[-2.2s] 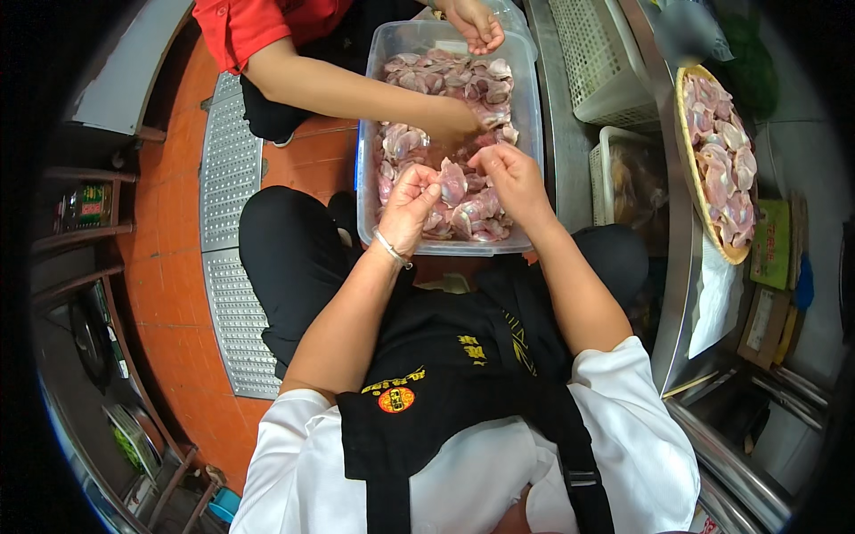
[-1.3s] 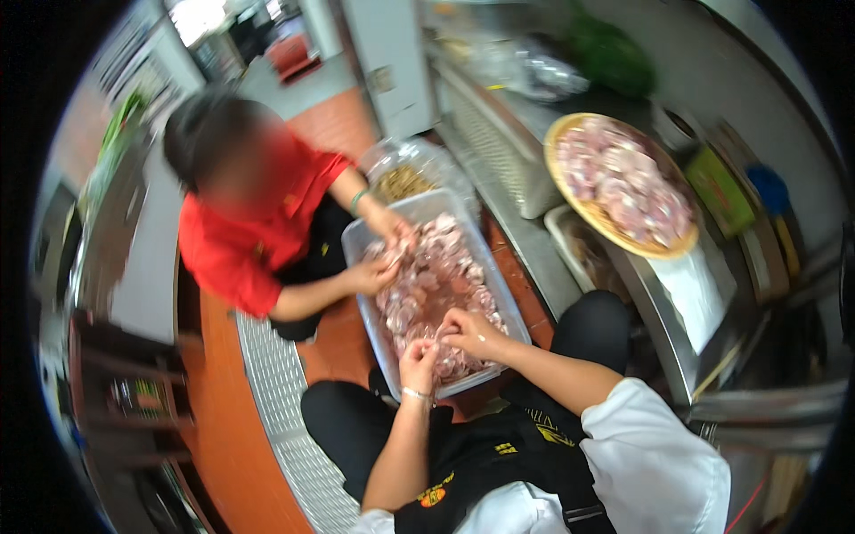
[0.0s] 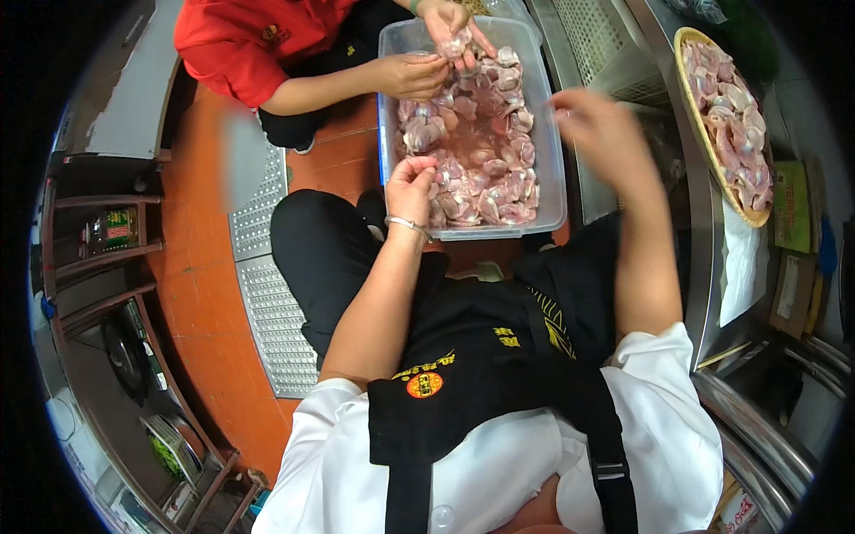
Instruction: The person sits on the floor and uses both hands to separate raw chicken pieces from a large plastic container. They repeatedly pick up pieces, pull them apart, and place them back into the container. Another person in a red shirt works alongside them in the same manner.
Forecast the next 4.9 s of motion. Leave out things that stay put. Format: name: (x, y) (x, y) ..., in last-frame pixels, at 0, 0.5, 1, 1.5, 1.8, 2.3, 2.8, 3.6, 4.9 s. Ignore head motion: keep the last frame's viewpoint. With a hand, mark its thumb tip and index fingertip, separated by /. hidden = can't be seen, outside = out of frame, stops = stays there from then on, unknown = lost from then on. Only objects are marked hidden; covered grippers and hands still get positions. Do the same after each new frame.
raw chicken piece: hidden (492, 161) (477, 177) (477, 171) (468, 168) stops
left hand: (432, 167)/(434, 162) (438, 173)/(440, 165) (466, 174)/(471, 169) (467, 174)/(464, 173) (455, 167)/(461, 160) (454, 170)/(461, 169) (461, 173)/(466, 167) (446, 170)/(457, 158) (447, 166)/(452, 162)
right hand: (561, 115)/(559, 105) (497, 168)/(492, 157) (486, 187)/(482, 168) (485, 166)/(480, 154) (482, 158)/(478, 150) (478, 170)/(474, 159) (475, 159)/(480, 155) (500, 145)/(494, 133) (506, 152)/(504, 136)

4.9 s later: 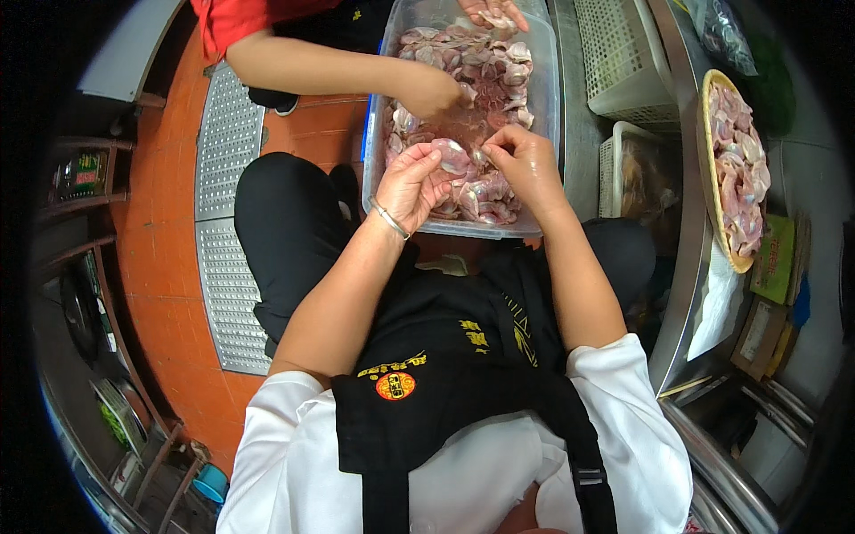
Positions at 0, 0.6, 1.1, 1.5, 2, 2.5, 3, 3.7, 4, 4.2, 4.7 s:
raw chicken piece: (450, 158) (464, 156) (447, 167) (459, 153) (462, 151) (442, 157) (438, 178) (428, 152) (440, 155) (454, 161) (471, 142)
left hand: (435, 150)/(441, 146) (447, 156)/(443, 146) (433, 153)/(431, 143) (442, 162)/(450, 137) (442, 176)/(451, 137) (436, 151)/(435, 134) (431, 160)/(425, 157) (433, 164)/(421, 134) (442, 156)/(444, 145) (454, 160)/(455, 172) (444, 164)/(439, 173)
right hand: (500, 146)/(501, 129) (476, 145)/(465, 142) (459, 174)/(447, 153) (477, 156)/(459, 131) (481, 154)/(465, 130) (448, 153)/(438, 144) (440, 162)/(434, 154) (457, 135)/(464, 138) (442, 145)/(447, 150) (462, 147)/(458, 141) (475, 152)/(473, 149)

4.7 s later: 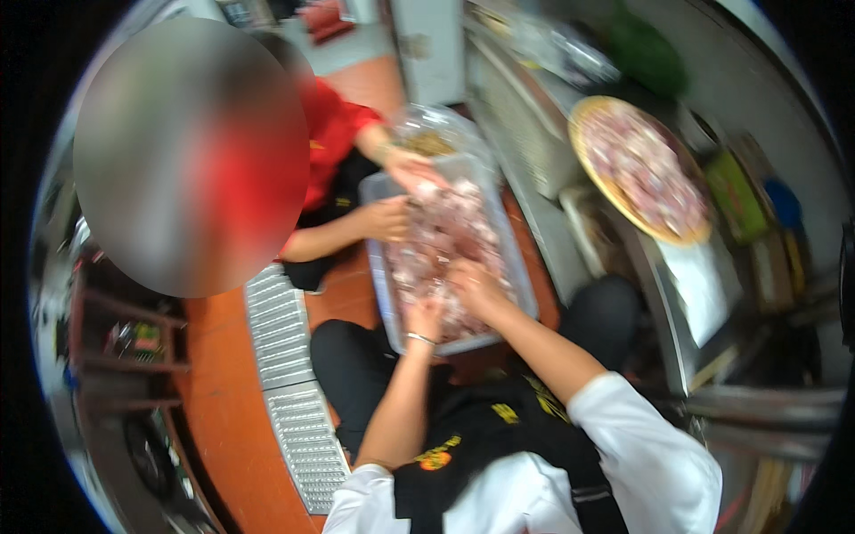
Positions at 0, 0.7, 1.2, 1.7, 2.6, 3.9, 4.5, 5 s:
raw chicken piece: hidden hidden (468, 289) (446, 295) (441, 287) (437, 287) (440, 290) (447, 291)
left hand: (441, 301)/(441, 309) (423, 298)/(417, 288) (426, 300)/(422, 289) (439, 295)/(440, 283) (438, 296)/(431, 296) (422, 294)/(431, 284) (433, 291)/(442, 287) (435, 292)/(445, 285)
right hand: (457, 283)/(455, 281) (702, 179)/(698, 164) (478, 303)/(471, 294) (454, 291)/(451, 288) (445, 287)/(446, 280) (449, 270)/(449, 261) (445, 284)/(451, 277) (455, 269)/(454, 275)

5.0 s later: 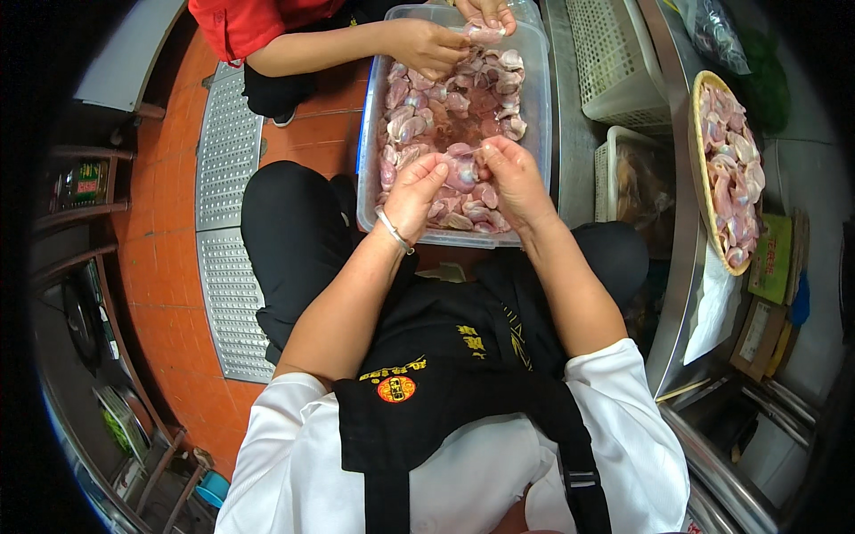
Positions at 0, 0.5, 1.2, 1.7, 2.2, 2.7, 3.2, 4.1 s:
raw chicken piece: (461, 168) (460, 173) (450, 170) (435, 163) (442, 173) (445, 171) (448, 176) (430, 173)
left hand: (445, 163)/(460, 160) (440, 165)/(453, 161) (438, 162)/(450, 159) (426, 158)/(437, 155) (431, 162)/(443, 165) (435, 165)/(444, 163) (439, 165)/(445, 159) (424, 155)/(417, 145)
right hand: (483, 146)/(478, 153) (506, 134)/(505, 138) (470, 163)/(473, 159) (470, 193)/(457, 178) (454, 158)/(457, 156) (453, 170)/(461, 170) (461, 168)/(458, 172) (457, 191)/(448, 182)

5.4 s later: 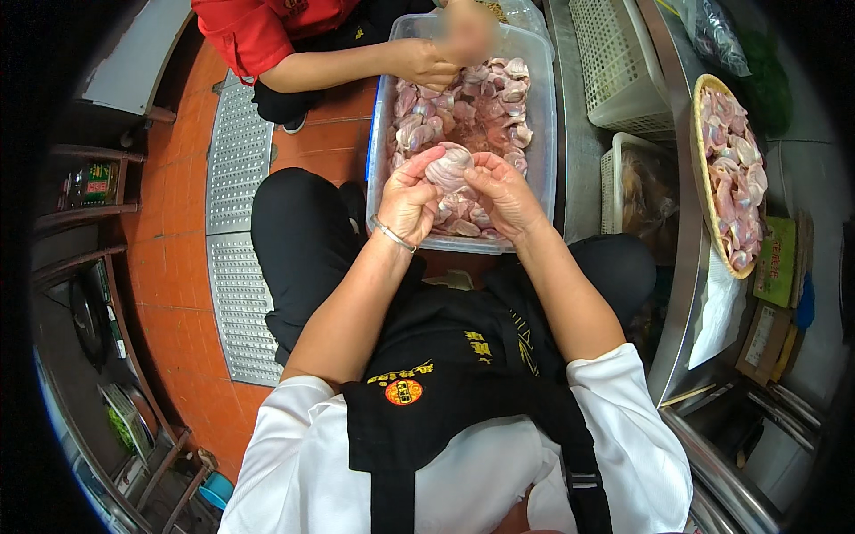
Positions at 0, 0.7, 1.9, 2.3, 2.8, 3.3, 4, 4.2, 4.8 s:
raw chicken piece: (449, 168) (443, 182) (510, 143) (779, 199) hidden hidden hidden hidden hidden
light green plastic stool: hidden hidden hidden hidden hidden (422, 457) (394, 428) (386, 420) (338, 397)
left hand: (443, 189)/(443, 149) (432, 161)/(437, 153) (435, 191)/(419, 135) (422, 185)/(426, 172) (453, 176)/(453, 165) (491, 148)/(486, 133) (297, 381)/(291, 373) (369, 424)/(367, 418) (321, 368)/(319, 361)
right hand: (468, 170)/(467, 162) (455, 175)/(453, 179) (522, 142)/(520, 137) (795, 206)/(798, 204) (498, 164)/(493, 147) (495, 165)/(497, 148) (471, 175)/(476, 170) (478, 185)/(474, 164) (483, 193)/(488, 185)

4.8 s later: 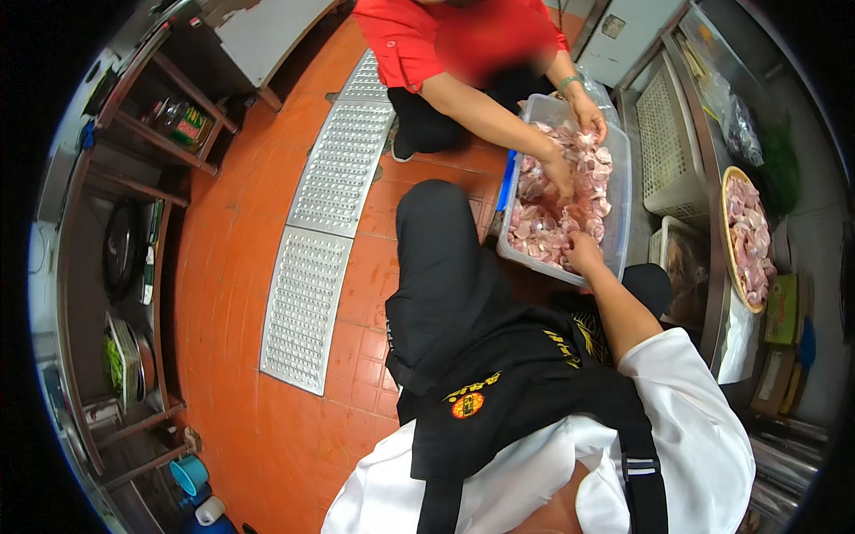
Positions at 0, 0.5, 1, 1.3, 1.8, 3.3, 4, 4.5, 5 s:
light green plastic stool: (389, 412) (356, 374) (359, 200) (542, 121) (542, 121) (542, 121) (542, 121) (542, 121) hidden
left hand: (373, 380)/(371, 374) (351, 357)/(349, 351) (366, 226)/(375, 208) (415, 166)/(418, 161) (558, 226)/(563, 224) (560, 234)/(563, 231) (573, 250)/(576, 239) (566, 235)/(564, 225) (563, 224)/(557, 210)
right hand: (566, 248)/(570, 243) (569, 241)/(572, 237) (575, 234)/(574, 231) (578, 230)/(579, 232) (578, 238)/(580, 226) (576, 232)/(579, 235) (587, 225)/(582, 228) (571, 242)/(577, 235) (578, 243)/(580, 237)

